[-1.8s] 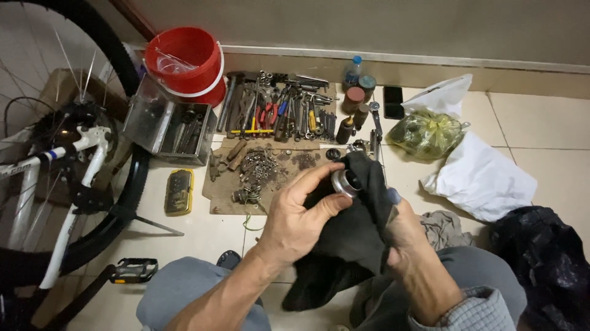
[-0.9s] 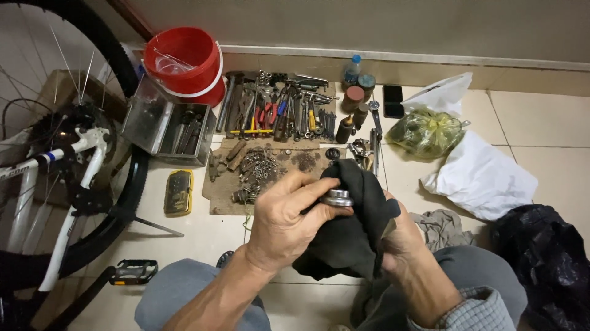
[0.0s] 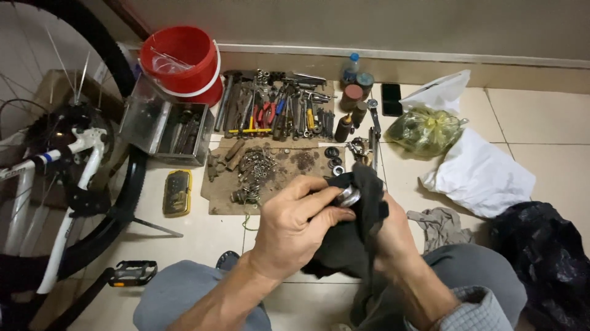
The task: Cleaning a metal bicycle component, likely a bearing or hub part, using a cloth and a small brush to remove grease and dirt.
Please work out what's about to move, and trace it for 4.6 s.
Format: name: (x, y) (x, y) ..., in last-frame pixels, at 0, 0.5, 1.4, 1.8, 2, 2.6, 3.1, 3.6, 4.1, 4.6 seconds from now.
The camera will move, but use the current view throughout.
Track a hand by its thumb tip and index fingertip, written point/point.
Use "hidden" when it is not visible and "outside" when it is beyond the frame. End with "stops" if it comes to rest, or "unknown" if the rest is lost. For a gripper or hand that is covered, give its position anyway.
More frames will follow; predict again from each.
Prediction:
large black cloth: (355, 228) (351, 233) (349, 211) (353, 202) (345, 211) (372, 193) (339, 217) (334, 218) (341, 223) (339, 229)
silver bearing cup: (348, 196) (353, 201) (344, 185) (340, 178) (356, 194) (326, 176) (331, 182) (337, 188) (342, 194) (342, 189)
left hand: (348, 210)/(341, 191) (353, 214)/(347, 196) (331, 202)/(342, 193) (332, 195)/(334, 167) (350, 212)/(354, 185) (331, 194)/(326, 164) (336, 205)/(333, 181) (332, 201)/(339, 189) (343, 203)/(343, 188) (345, 203)/(339, 177)
right hand: (338, 206)/(334, 201) (357, 181)/(346, 192) (365, 200)/(362, 210) (376, 195)/(368, 173) (350, 194)/(341, 173) (380, 179)/(375, 181) (347, 181)/(339, 164) (340, 190)/(334, 200) (358, 176)/(340, 179) (370, 166)/(333, 171)

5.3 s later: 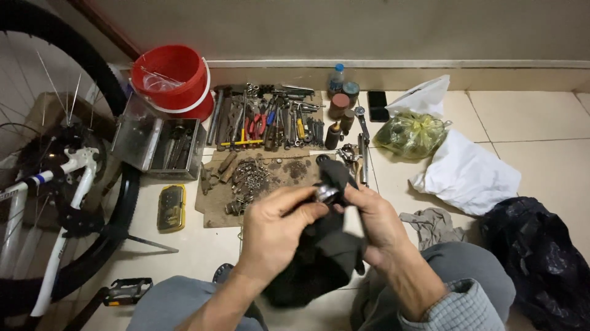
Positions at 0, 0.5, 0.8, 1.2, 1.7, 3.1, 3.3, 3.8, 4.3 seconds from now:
large black cloth: (323, 241) (341, 215) (344, 225) (335, 221) (342, 220) (343, 217) (341, 220) (345, 230) (344, 231)
silver bearing cup: (326, 194) (326, 199) (328, 216) (320, 191) (326, 200) (319, 202) (320, 209) stops
left hand: (323, 208)/(320, 187) (319, 198)/(324, 192) (326, 201)/(324, 206) (316, 189)/(315, 187) (338, 218)/(323, 181) (331, 221)/(309, 186) (322, 218)/(315, 192) (335, 227)/(325, 195) (332, 222)/(325, 196)
right hand: (338, 185)/(341, 204) (340, 192)/(333, 183) (329, 197)/(329, 190) (332, 197)/(330, 183) (343, 189)/(335, 193) (341, 213)/(333, 192) (335, 211)/(330, 190) (341, 213)/(335, 187) (340, 227)/(339, 190)

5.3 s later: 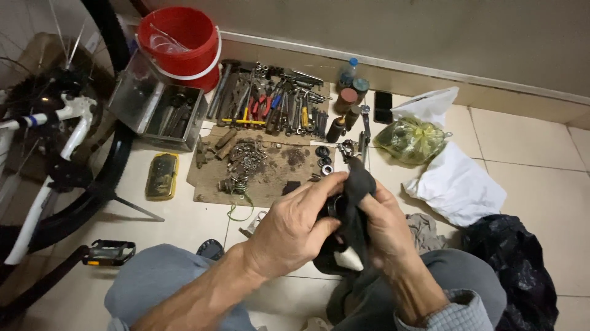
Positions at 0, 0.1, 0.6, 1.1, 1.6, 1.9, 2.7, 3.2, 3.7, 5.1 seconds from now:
large black cloth: (352, 219) (356, 222) (386, 235) (414, 231) (415, 226) (421, 225) (464, 232) (456, 179) (377, 217) (311, 148)
silver bearing cup: (336, 205) (336, 204) (340, 191) (336, 188) (335, 182) (337, 185) (331, 196) (321, 164) (295, 156) (286, 170)
silver bearing cup: (326, 170) (326, 170) (326, 170) (326, 170) (326, 170) (326, 170) (326, 170) (326, 170) (326, 170) (310, 139)
left hand: (333, 223)/(342, 174) (333, 220)/(337, 172) (341, 212)/(341, 168) (337, 211)/(339, 170) (331, 198)/(339, 167) (328, 195)/(341, 168) (331, 207)/(345, 177) (304, 160)/(324, 148) (298, 160)/(301, 145) (283, 166)/(287, 172)
right hand: (349, 187)/(344, 183) (345, 200)/(348, 184) (356, 187)/(348, 179) (358, 201)/(354, 182) (348, 205)/(354, 185) (353, 196)/(356, 183) (339, 199)/(340, 188) (468, 155)/(458, 142) (377, 236)/(386, 230) (308, 160)/(317, 157)

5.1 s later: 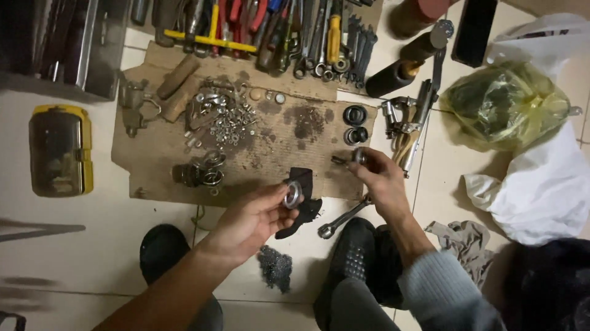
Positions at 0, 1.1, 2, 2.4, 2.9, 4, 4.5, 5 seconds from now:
silver bearing cup: (292, 194) (328, 190) (331, 191) (317, 187) (307, 209) (332, 195) (374, 159) (372, 155)
silver bearing cup: (358, 156) (340, 191) (346, 191) (344, 191) (376, 155) (359, 152) stops
left hand: (287, 186)/(293, 193) (338, 208)/(331, 175) (339, 210)/(334, 173) (321, 193)/(315, 175) (303, 206)/(308, 200) (300, 210)/(297, 199) (292, 215)/(293, 207) (290, 217)/(293, 212)
right hand: (334, 162)/(348, 146) (333, 213)/(335, 164) (339, 215)/(339, 168) (332, 214)/(340, 173) (359, 158)/(371, 153) (323, 205)/(327, 183) (363, 167)/(380, 145) (359, 160)/(378, 143)

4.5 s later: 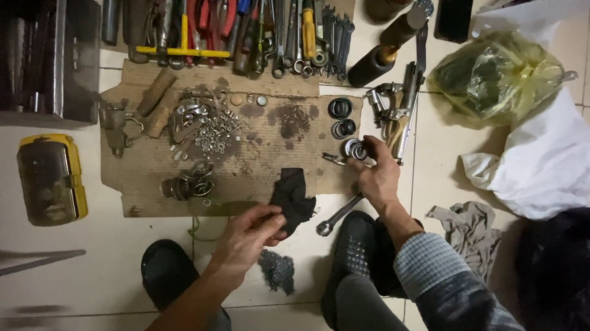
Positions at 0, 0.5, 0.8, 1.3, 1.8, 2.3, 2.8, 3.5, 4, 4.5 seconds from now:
silver bearing cup: (360, 152) (358, 147) (353, 146) (353, 148) (358, 152) (351, 146) (373, 124) (355, 128) stops
left hand: (280, 219)/(283, 210) (279, 221)/(283, 215) (279, 226)/(282, 221) (221, 219)/(216, 208) (206, 192)/(198, 184) (212, 190)/(202, 177) (209, 192)/(199, 177) (216, 227)/(213, 220) (204, 214)/(193, 206) (202, 185)/(184, 164)
right hand: (350, 161)/(366, 137) (346, 154)/(364, 134) (346, 155)/(360, 132) (335, 158)/(354, 138) (342, 156)/(360, 140) (338, 152)/(354, 137) (355, 123)/(369, 120) (279, 232)/(281, 217) (265, 241)/(265, 228) (258, 234)/(262, 224)

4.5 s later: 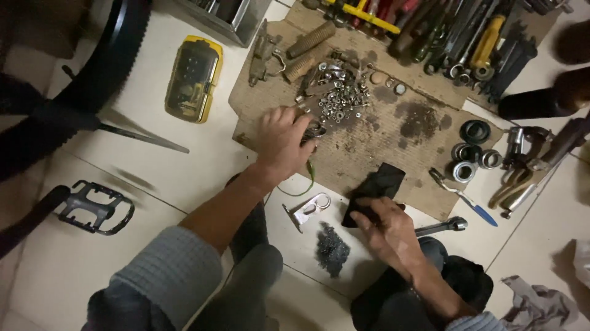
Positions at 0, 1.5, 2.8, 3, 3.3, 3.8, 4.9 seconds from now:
bunch of metal rings on green string: (309, 131) (310, 134) (302, 140) (304, 142) (299, 135) (295, 131) (323, 140)
small metal bearing ring: hidden hidden hidden hidden (312, 145) (337, 168) (405, 183)
left hand: (315, 143)/(310, 118) (326, 147)/(311, 120) (312, 149)/(303, 144) (309, 143)/(301, 140) (309, 140)/(302, 135) (312, 139)/(304, 134) (404, 194)/(398, 180)
right hand: (352, 212)/(358, 205) (328, 213)/(328, 212) (317, 192)/(317, 183) (311, 172)/(317, 151) (315, 169)/(312, 151) (340, 174)/(340, 168) (460, 206)/(462, 197)

